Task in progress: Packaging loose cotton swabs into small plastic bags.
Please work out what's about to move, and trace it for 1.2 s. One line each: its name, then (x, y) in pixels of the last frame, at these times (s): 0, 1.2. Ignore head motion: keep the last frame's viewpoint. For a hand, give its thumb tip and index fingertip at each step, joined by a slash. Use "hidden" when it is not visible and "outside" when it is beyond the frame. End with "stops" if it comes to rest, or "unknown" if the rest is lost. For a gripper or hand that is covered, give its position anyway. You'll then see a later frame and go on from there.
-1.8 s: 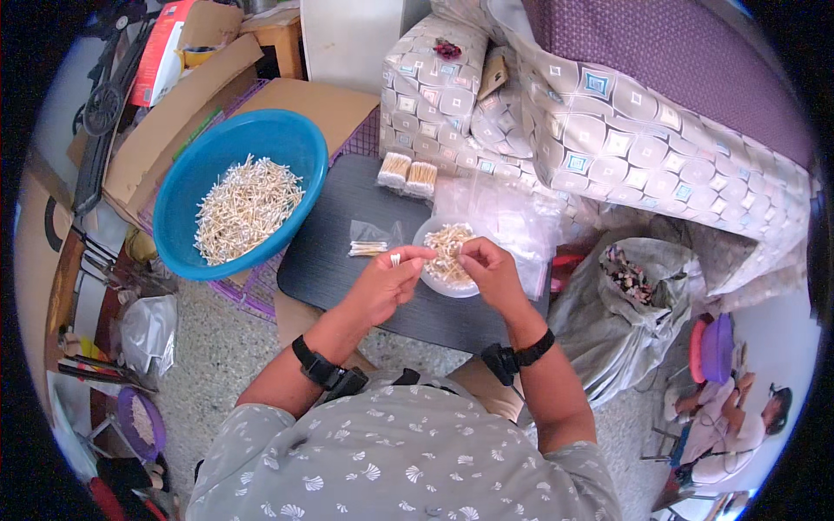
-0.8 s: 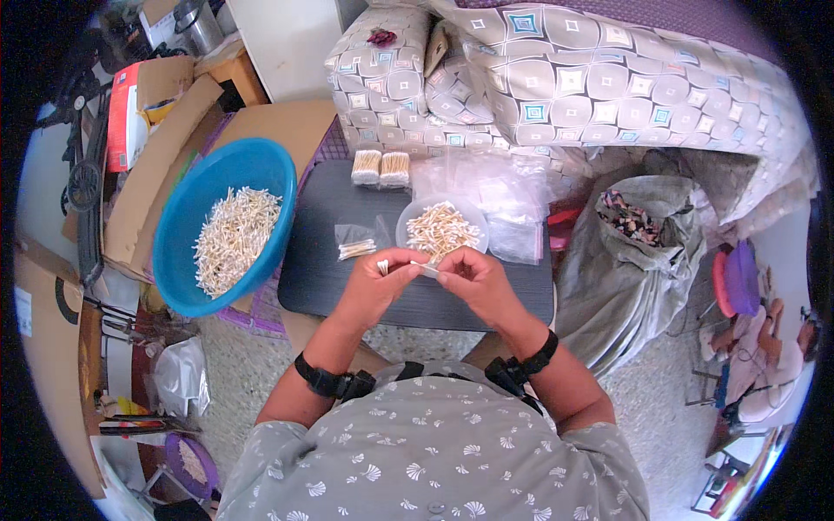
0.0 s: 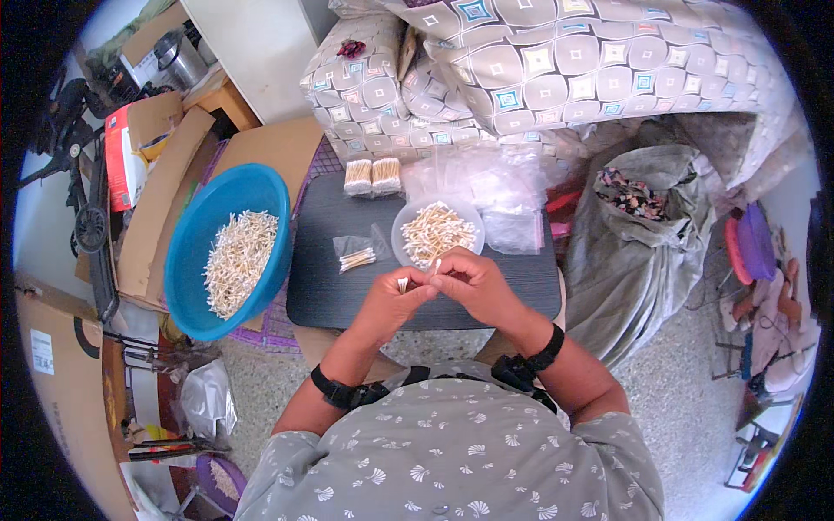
small bunch of cotton swabs: (403, 283) (387, 276)
left hand: (432, 287)/(431, 290) (418, 274)/(423, 270)

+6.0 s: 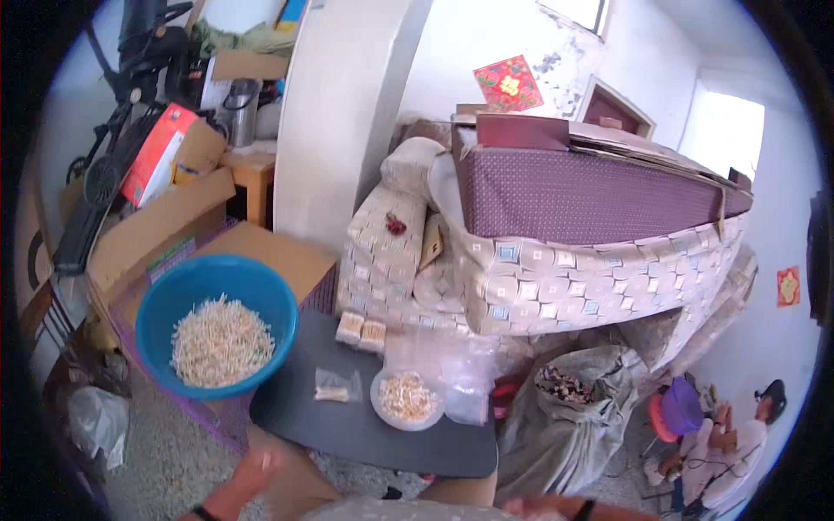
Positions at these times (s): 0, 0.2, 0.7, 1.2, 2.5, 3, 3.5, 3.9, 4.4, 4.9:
small bunch of cotton swabs: hidden hidden hidden hidden (373, 388) (376, 392) (378, 384) (386, 386) (390, 396) (388, 397)
single cotton swab: hidden hidden hidden hidden hidden hidden (406, 389) (409, 394) (414, 413) (420, 405)
left hand: (276, 467)/(278, 459) (263, 472)/(266, 465) (259, 460)/(262, 455) (254, 499)/(258, 497) (382, 397)/(381, 390) (388, 400)/(387, 393) (401, 391)/(404, 383) (409, 396)/(415, 389) (412, 404)/(415, 400) (413, 403)/(416, 402)

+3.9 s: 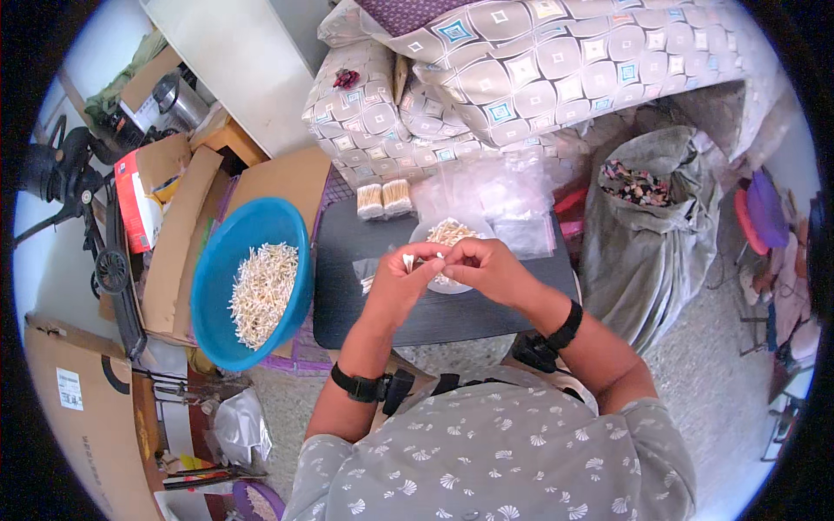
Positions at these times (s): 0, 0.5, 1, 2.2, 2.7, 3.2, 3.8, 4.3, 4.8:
small bunch of cotton swabs: (409, 262) (418, 272) (416, 274) (413, 287) (414, 287) (407, 284) (411, 289) (427, 287) (434, 284)
single cotton swab: (440, 259) (455, 280) (458, 268) (452, 277) (459, 274) (451, 280) (445, 285) (445, 281) hidden
left hand: (440, 263)/(446, 251) (447, 272)/(450, 264) (445, 271)/(451, 268) (445, 282)/(446, 273) (435, 279)/(448, 281) (441, 281)/(445, 276) (443, 286)/(449, 278) (452, 285)/(458, 283) (451, 282)/(460, 288)
right hand: (448, 271)/(450, 271) (464, 286)/(459, 289) (466, 274)/(471, 272) (468, 284)/(468, 280) (470, 277)/(471, 272) (462, 288)/(463, 284) (459, 298)/(459, 293) (461, 296)/(465, 292) (457, 303)/(464, 288)

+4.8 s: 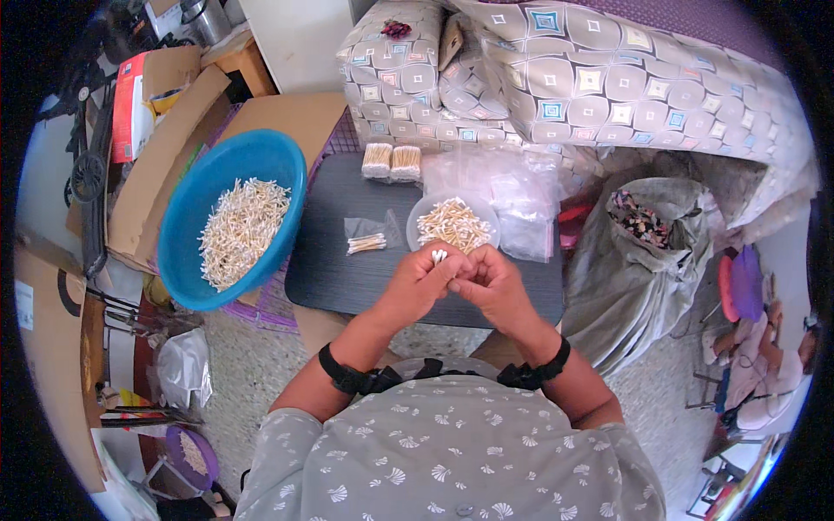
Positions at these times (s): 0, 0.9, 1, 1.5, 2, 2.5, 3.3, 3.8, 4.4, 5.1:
small bunch of cotton swabs: (438, 257) (396, 256) (403, 260) (405, 261) (402, 257) (400, 256) (412, 272) (414, 274) (427, 286) (413, 273)
single cotton swab: hidden hidden hidden hidden (468, 227) (442, 291) (442, 284) (450, 281) (456, 277) (445, 282)
left hand: (457, 259)/(463, 267) (402, 251)/(405, 255) (408, 256)/(410, 258) (411, 257)/(412, 258) (408, 254)/(410, 255) (417, 258)/(428, 256) (438, 275)/(440, 274) (438, 276)/(444, 274) (448, 290)/(450, 289) (441, 275)/(444, 274)
right hand: (454, 282)/(464, 269) (468, 245)/(470, 237) (464, 246)/(467, 239) (457, 245)/(463, 243) (465, 228)/(470, 229) (446, 285)/(445, 287) (447, 297)/(447, 299) (454, 291)/(455, 292) (460, 285)/(462, 283) (451, 295)/(451, 298)

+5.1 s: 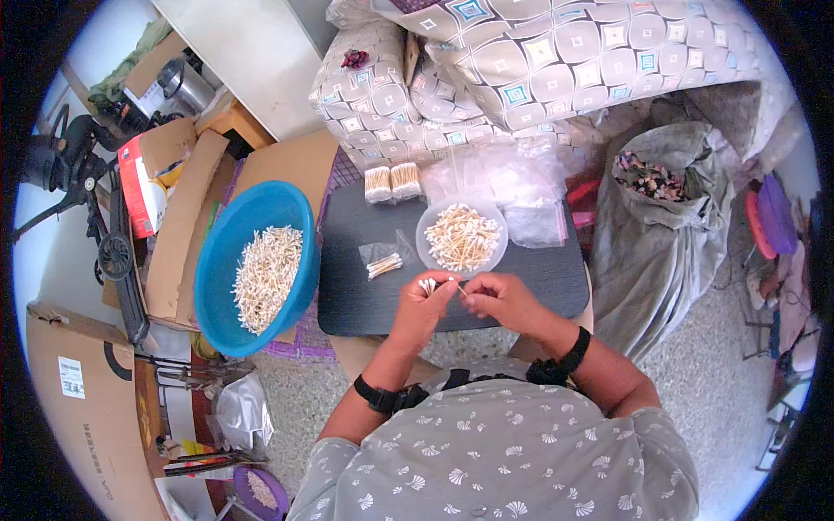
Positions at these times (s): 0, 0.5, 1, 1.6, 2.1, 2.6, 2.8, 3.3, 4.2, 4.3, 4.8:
small bunch of cotton swabs: (427, 285) (427, 285) (425, 284) (430, 285) (421, 278) (416, 275) (420, 275) (420, 275) (429, 230) (431, 236) (430, 254)
single cotton swab: (460, 288) (459, 290) (457, 287) (457, 286) (449, 291) (426, 270) hidden hidden hidden hidden hidden
single cotton swab: hidden hidden hidden hidden hidden hidden hidden (449, 234) (469, 215) (473, 219) (473, 251)
left hand: (454, 282)/(458, 280) (452, 282)/(457, 279) (449, 281)/(454, 277) (454, 283)/(458, 281) (436, 273)/(450, 284) (427, 267)/(442, 269) (431, 269)/(444, 261) (433, 269)/(444, 271) (460, 231)/(461, 222) (459, 231)/(459, 223) (461, 252)/(465, 244)
right hand: (468, 299)/(469, 302) (467, 301)/(471, 300) (467, 298)/(468, 302) (467, 300)/(470, 298) (476, 284)/(475, 277) (469, 246)/(467, 236) (456, 244)/(453, 234) (454, 235)/(455, 230) (484, 218)/(486, 216) (489, 220)/(492, 217) (492, 256)/(490, 254)

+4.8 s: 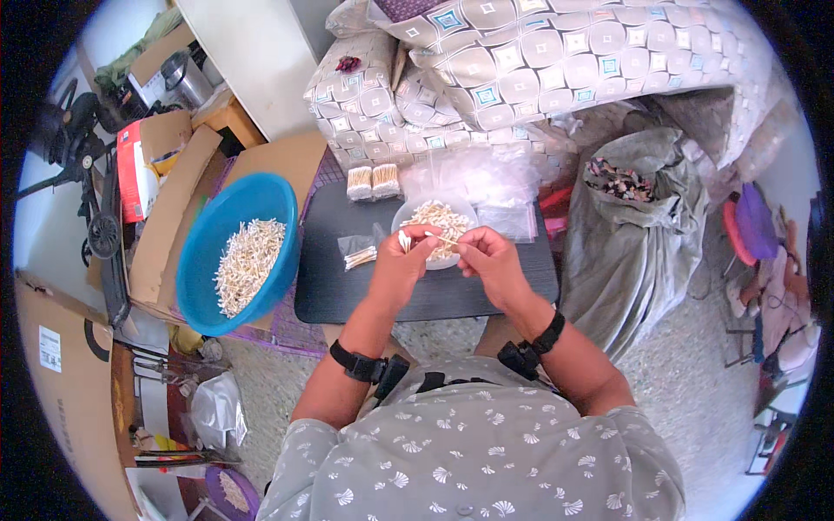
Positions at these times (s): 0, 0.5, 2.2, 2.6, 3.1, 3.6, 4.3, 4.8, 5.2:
small bunch of cotton swabs: (404, 241) (402, 267) (393, 286) (395, 289) (389, 294) (400, 294) (391, 293) (395, 286) (396, 285)
single cotton swab: (444, 240) (446, 263) (431, 287) (434, 291) (416, 295) hidden hidden hidden hidden
left hand: (433, 240)/(437, 234) (436, 266)/(438, 257) (426, 286)/(431, 280) (428, 288)/(430, 283) (422, 297)/(424, 291) (424, 292)/(428, 294) (396, 276)/(421, 285) (414, 279)/(429, 273) (418, 279)/(431, 276)
right hand: (463, 245)/(461, 244) (460, 270)/(456, 263) (437, 302)/(444, 300) (441, 305)/(447, 303) (431, 311)/(434, 305) (423, 314)/(434, 301) (446, 284)/(449, 279) (452, 245)/(450, 241) (446, 237)/(447, 234)

